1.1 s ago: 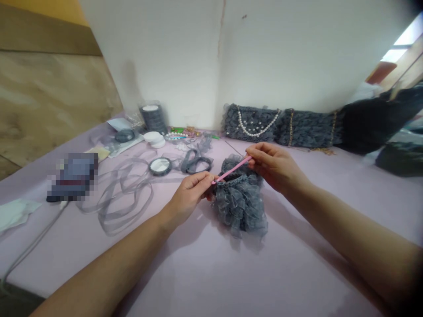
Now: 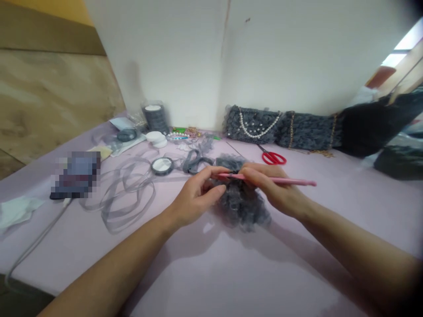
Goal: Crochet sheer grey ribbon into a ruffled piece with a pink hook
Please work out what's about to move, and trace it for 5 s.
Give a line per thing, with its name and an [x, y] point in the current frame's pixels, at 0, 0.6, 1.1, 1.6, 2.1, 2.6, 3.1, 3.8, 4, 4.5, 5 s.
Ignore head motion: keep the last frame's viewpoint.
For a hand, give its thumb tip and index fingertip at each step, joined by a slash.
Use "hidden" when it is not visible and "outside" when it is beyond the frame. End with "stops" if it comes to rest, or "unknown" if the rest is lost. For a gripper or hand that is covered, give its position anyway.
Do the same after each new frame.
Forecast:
pink crochet hook: [264, 180] [295, 193] [318, 212] [353, 170] [355, 164] [306, 176] [303, 174] [290, 174] [292, 175] [316, 186] [317, 186]
grey ruffled crochet piece: [239, 195] [242, 192] [259, 196] [287, 196] [287, 194] [247, 201] [253, 196] [244, 190] [245, 190] [253, 193] [258, 195]
left hand: [227, 189]/[230, 173] [229, 201]/[232, 202] [221, 189]/[236, 168] [249, 179]/[245, 178] [245, 183]/[242, 184] [212, 183]/[210, 180] [235, 184]/[218, 184] [266, 208]/[271, 197] [273, 210]/[268, 203] [274, 187]/[265, 174] [256, 153]/[275, 131]
right hand: [242, 171]/[256, 191] [273, 188]/[280, 203] [288, 202]/[306, 217] [328, 163]/[341, 187] [337, 155]/[357, 176] [291, 170]/[309, 184] [288, 168]/[305, 182] [276, 168]/[289, 181] [279, 168]/[289, 182] [298, 171]/[299, 190] [299, 172]/[300, 193]

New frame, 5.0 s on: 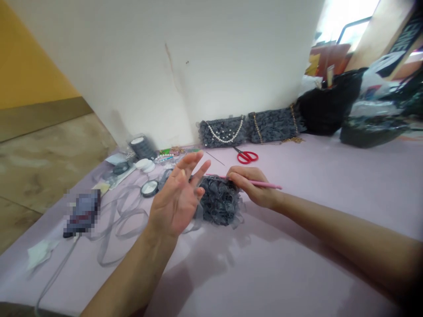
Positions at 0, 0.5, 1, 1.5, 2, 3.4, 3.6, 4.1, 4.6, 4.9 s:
pink crochet hook: [246, 181] [244, 183] [241, 177] [235, 186] [232, 188] [233, 186] [232, 186] [234, 187] [233, 193] [232, 188]
grey ruffled crochet piece: [206, 199] [203, 199] [203, 200] [199, 211] [195, 210] [201, 215] [199, 213] [197, 209] [195, 218] [196, 221]
loose sheer grey ribbon: [126, 224] [125, 220] [126, 212] [126, 214] [125, 211] [130, 209] [129, 209] [126, 212] [124, 213] [123, 214]
left hand: [183, 171]/[197, 152] [228, 161]/[225, 158] [209, 178]/[205, 180] [212, 186]/[208, 161] [211, 197]/[201, 162] [217, 206]/[205, 167] [218, 205]/[204, 165] [195, 185]/[191, 160] [210, 190]/[196, 166] [212, 200]/[199, 168]
right hand: [230, 174]/[239, 189] [230, 175]/[238, 189] [230, 169]/[241, 184] [223, 179]/[233, 193] [214, 198]/[225, 193] [219, 180]/[230, 197] [218, 184]/[229, 197] [217, 183]/[230, 200] [216, 189]/[227, 204] [217, 183]/[228, 201]

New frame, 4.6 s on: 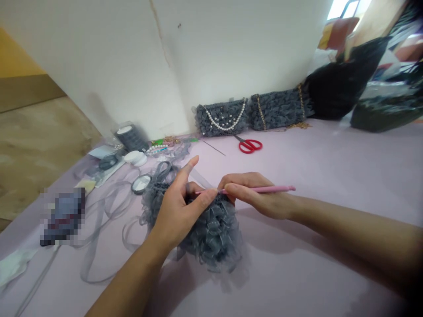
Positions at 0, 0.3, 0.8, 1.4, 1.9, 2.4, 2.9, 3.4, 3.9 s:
pink crochet hook: [245, 190] [241, 184] [243, 179] [248, 177] [254, 183] [259, 190] [261, 207] [266, 204] hidden
grey ruffled crochet piece: [197, 224] [198, 226] [193, 220] [194, 221] [192, 221] [190, 213] [191, 202] [191, 202] [190, 196]
left hand: [216, 188]/[195, 157] [217, 199]/[198, 160] [211, 196]/[185, 152] [208, 198]/[189, 154] [205, 196]/[187, 153] [204, 195]/[188, 152] [201, 194]/[195, 156] [204, 195]/[197, 159] [205, 194]/[202, 163]
right hand: [223, 186]/[236, 204] [223, 178]/[237, 199] [226, 174]/[235, 194] [229, 171]/[241, 191] [231, 181]/[227, 199] [234, 187]/[223, 198] [225, 196]/[227, 206] [230, 193]/[235, 208] unknown

